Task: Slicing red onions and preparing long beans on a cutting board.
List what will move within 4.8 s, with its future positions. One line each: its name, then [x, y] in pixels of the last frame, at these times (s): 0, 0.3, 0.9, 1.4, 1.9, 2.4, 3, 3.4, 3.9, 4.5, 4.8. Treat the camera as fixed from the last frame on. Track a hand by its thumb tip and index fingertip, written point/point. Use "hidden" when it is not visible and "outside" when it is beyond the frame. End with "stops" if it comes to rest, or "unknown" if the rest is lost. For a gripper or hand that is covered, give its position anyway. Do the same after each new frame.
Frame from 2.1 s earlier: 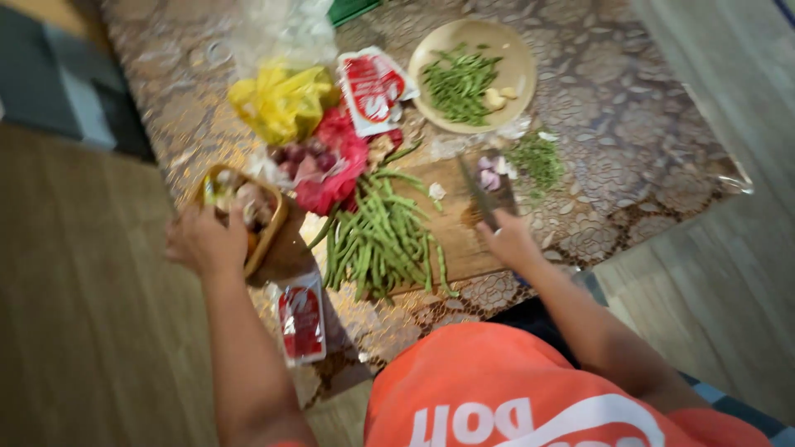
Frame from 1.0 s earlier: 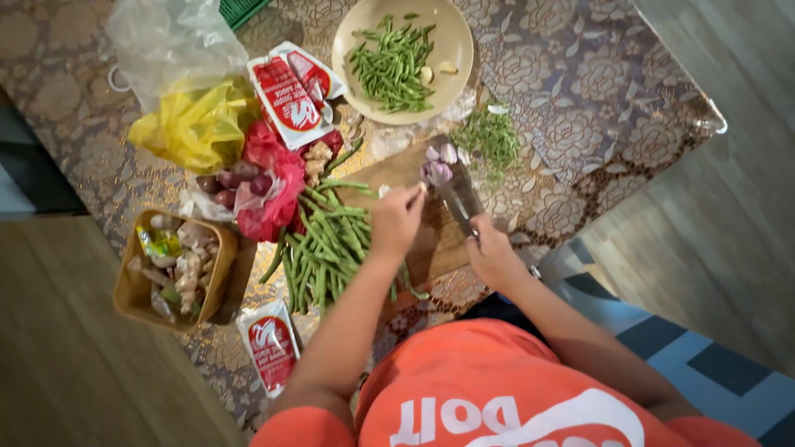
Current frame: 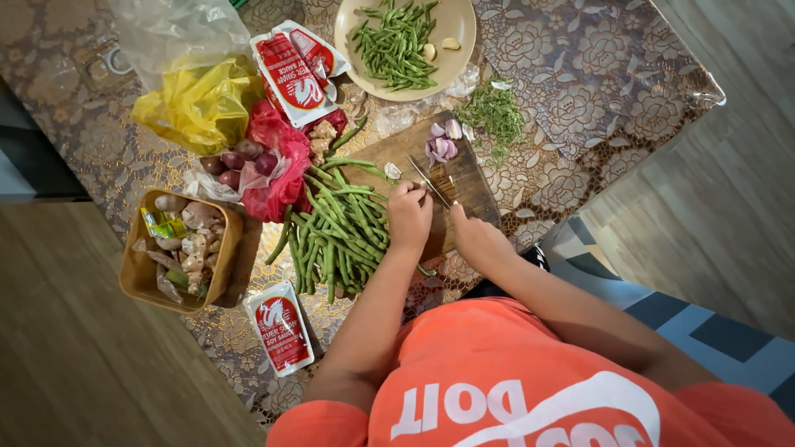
kitchen knife with blue handle: [439, 194] [441, 197] [437, 193] [436, 190] [436, 194] [434, 197] [435, 200] [434, 199] [443, 199] [418, 143] [422, 125]
peeled garlic clove: [424, 186] [426, 189] [426, 187] [425, 188] [428, 186] [429, 187] [430, 186] [430, 185] [430, 182] [419, 162] [412, 149]
left hand: [429, 195]/[425, 191] [429, 195]/[426, 191] [428, 196]/[425, 191] [427, 195]/[425, 192] [425, 198]/[423, 192] [423, 196]/[421, 191] [422, 196]/[420, 192] [422, 195]/[419, 193] [422, 194]/[421, 187] [415, 167]/[414, 162] [402, 159]/[398, 139]
right hand: [462, 228]/[459, 217] [465, 231]/[463, 222] [465, 230]/[463, 219] [460, 225]/[459, 217] [458, 228]/[456, 216] [461, 233]/[457, 218] [450, 224]/[454, 217] [457, 231]/[458, 225] [459, 224]/[463, 224] [425, 172]/[427, 165] [424, 161]/[432, 153]

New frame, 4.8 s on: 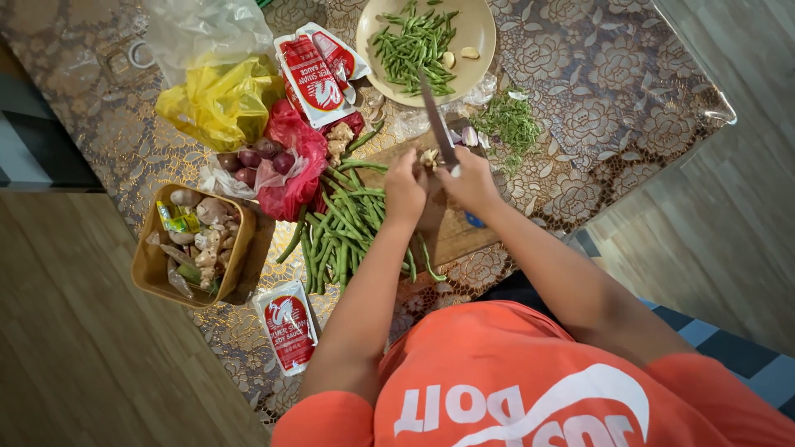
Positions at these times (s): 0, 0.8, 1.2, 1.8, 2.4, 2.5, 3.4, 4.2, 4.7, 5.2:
kitchen knife with blue handle: [441, 134] [458, 177] [456, 178] [477, 174] [465, 194] [464, 193] [461, 189] [452, 183] stops
peeled garlic clove: [430, 158] hidden hidden [434, 137] stops
peeled garlic clove: [470, 53] [470, 53] [457, 100] [438, 171] [443, 178] [442, 177] [443, 173] stops
left hand: [419, 166]/[417, 147] [439, 139]/[447, 129] [471, 34]/[476, 33] [437, 174]/[439, 168] [438, 182]/[436, 177] stops
right hand: [441, 169]/[449, 162] [477, 192]/[477, 170] [487, 192]/[474, 173] [490, 199]/[493, 191] [496, 227]/[491, 212] [495, 226]/[490, 212] [486, 220]/[489, 218] [481, 217]/[482, 214] [480, 215]/[483, 210] [471, 212]/[479, 213]

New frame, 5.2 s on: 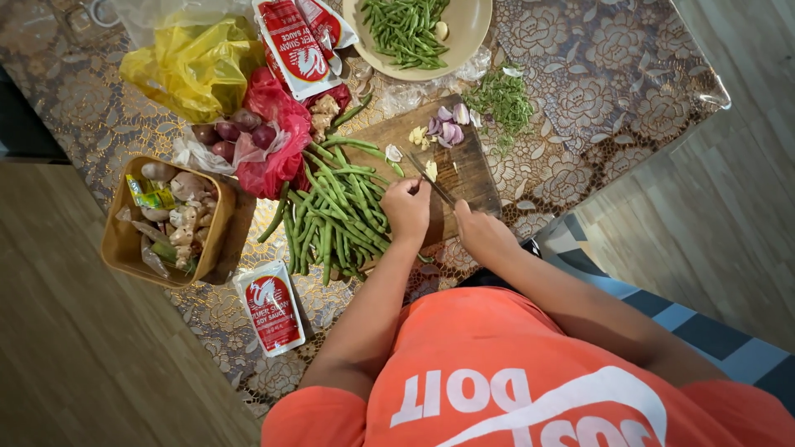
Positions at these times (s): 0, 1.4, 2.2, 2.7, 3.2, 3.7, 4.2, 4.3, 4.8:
kitchen knife with blue handle: [441, 190] [446, 194] [459, 157] [463, 153] [480, 133] [485, 134] [431, 177] [431, 178] [437, 184]
peeled garlic clove: [430, 171] [430, 169] [424, 146] [417, 138] stops
peeled garlic clove: [441, 30] [441, 30] [441, 30] [441, 30] [437, 29] [448, 40] [418, 166] stops
left hand: [426, 182]/[421, 183] [422, 183]/[420, 179] [438, 151]/[413, 143] [374, 176]/[375, 179] [442, 42]/[437, 37] [442, 53]/[436, 45] [415, 173]/[409, 168] stops
right hand: [457, 216]/[465, 216] [461, 215]/[468, 219] [471, 185]/[477, 190] [474, 184]/[481, 187] [485, 164]/[490, 169] [491, 164]/[497, 167] [457, 210]/[459, 204] [458, 215]/[458, 205] [463, 216]/[463, 210]

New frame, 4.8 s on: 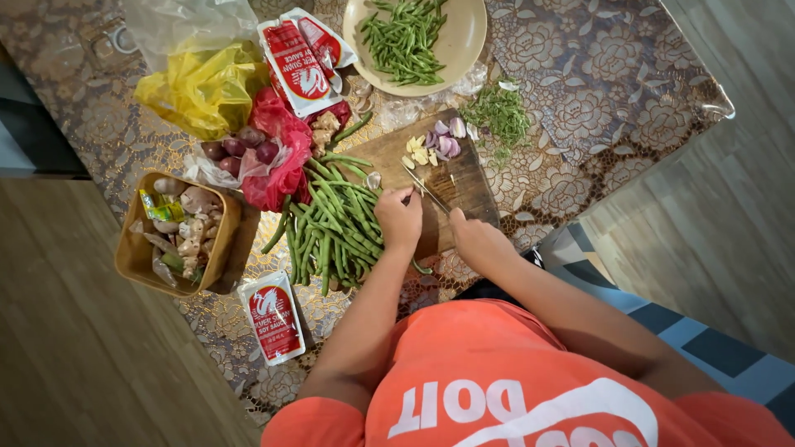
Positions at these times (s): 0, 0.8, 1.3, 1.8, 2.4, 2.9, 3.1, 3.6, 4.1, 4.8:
kitchen knife with blue handle: [436, 200] [428, 200] [428, 199] [431, 202] [430, 199] [427, 201] [428, 201] [451, 183] [451, 176] [445, 174]
peeled garlic clove: [417, 186] [416, 186] [416, 185] [417, 184] [418, 181] [417, 183] [418, 186] [420, 179] [411, 155] [407, 152]
left hand: [416, 192]/[412, 187] [413, 194]/[410, 187] [413, 195]/[410, 189] [410, 196]/[409, 191] [410, 195]/[409, 191] [410, 194]/[409, 190] [410, 194]/[409, 191] [427, 182]/[416, 174] [413, 157]/[399, 159] [408, 152]/[419, 145]
right hand: [462, 231]/[463, 225] [453, 231]/[455, 224] [452, 225]/[455, 224] [450, 224]/[456, 224] [445, 222]/[455, 226] [446, 224]/[452, 225] [450, 228]/[455, 226] [464, 206]/[473, 211] [465, 202]/[474, 206] [464, 198]/[475, 194]

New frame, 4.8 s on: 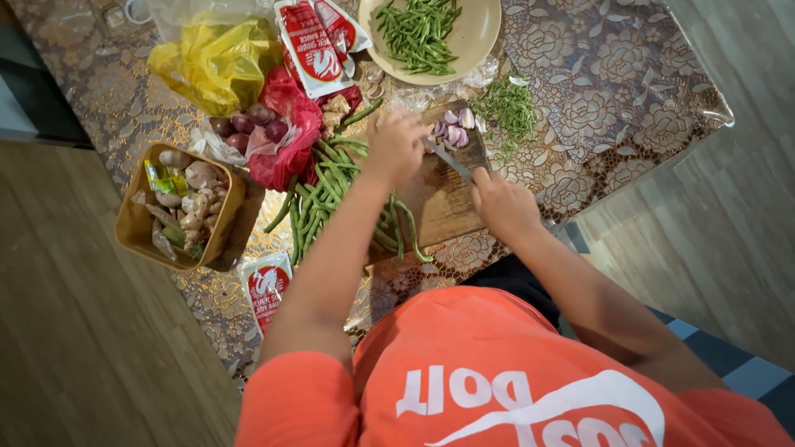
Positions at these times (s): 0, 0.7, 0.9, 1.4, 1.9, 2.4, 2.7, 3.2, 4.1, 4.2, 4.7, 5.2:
kitchen knife with blue handle: [456, 164] [403, 186] [421, 174] [427, 175] [420, 178] [437, 168] [455, 162] [484, 153] [424, 183] [424, 182] [419, 181] [430, 184]
curved green bean: [412, 231] [375, 245] [380, 222] [395, 197] [408, 201] [421, 196] [426, 202] [420, 193] [412, 177] [412, 178] [406, 182] [413, 178]
left hand: [422, 138]/[433, 132] [366, 215]/[365, 205] [407, 210]/[405, 200] [414, 193]/[408, 182] [420, 189]/[410, 178] [428, 190]/[411, 177] [444, 183]/[418, 179] [438, 185]/[450, 171] [416, 186]/[408, 178] [419, 186]/[414, 182] [418, 196]/[417, 190] [420, 196]/[418, 187]
right hand: [474, 189]/[484, 186] [401, 218]/[409, 218] [413, 202]/[415, 202] [441, 196]/[443, 183] [440, 215]/[434, 179] [455, 210]/[455, 175] [463, 205]/[462, 171] [491, 197]/[496, 161] [452, 220]/[437, 184] [451, 222]/[436, 186] [447, 221]/[432, 183] [457, 220]/[439, 186]

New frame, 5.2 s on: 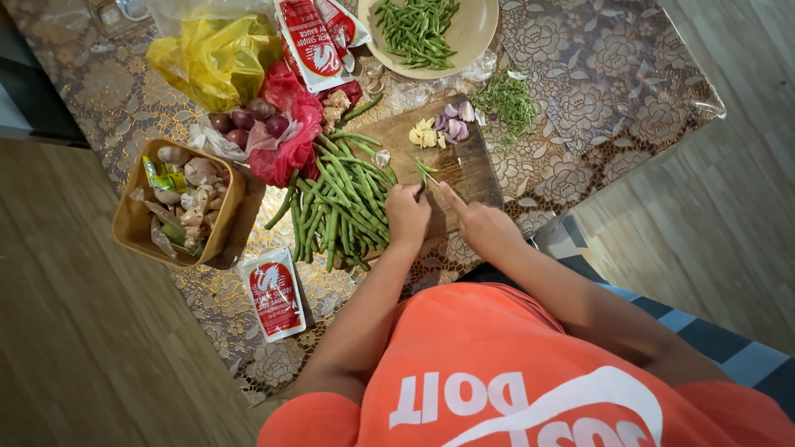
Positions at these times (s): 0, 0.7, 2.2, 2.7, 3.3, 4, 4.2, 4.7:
kitchen knife with blue handle: [434, 181] [425, 180] [436, 189] [422, 181] [439, 198] [445, 207] [454, 209] [448, 206]
right hand: [462, 218]/[443, 183] [454, 226]/[442, 184] [460, 229]/[450, 192] [449, 227]/[436, 187] [465, 240]/[451, 202] [478, 253]/[464, 209] [484, 252]/[471, 211] [479, 245]/[462, 206]

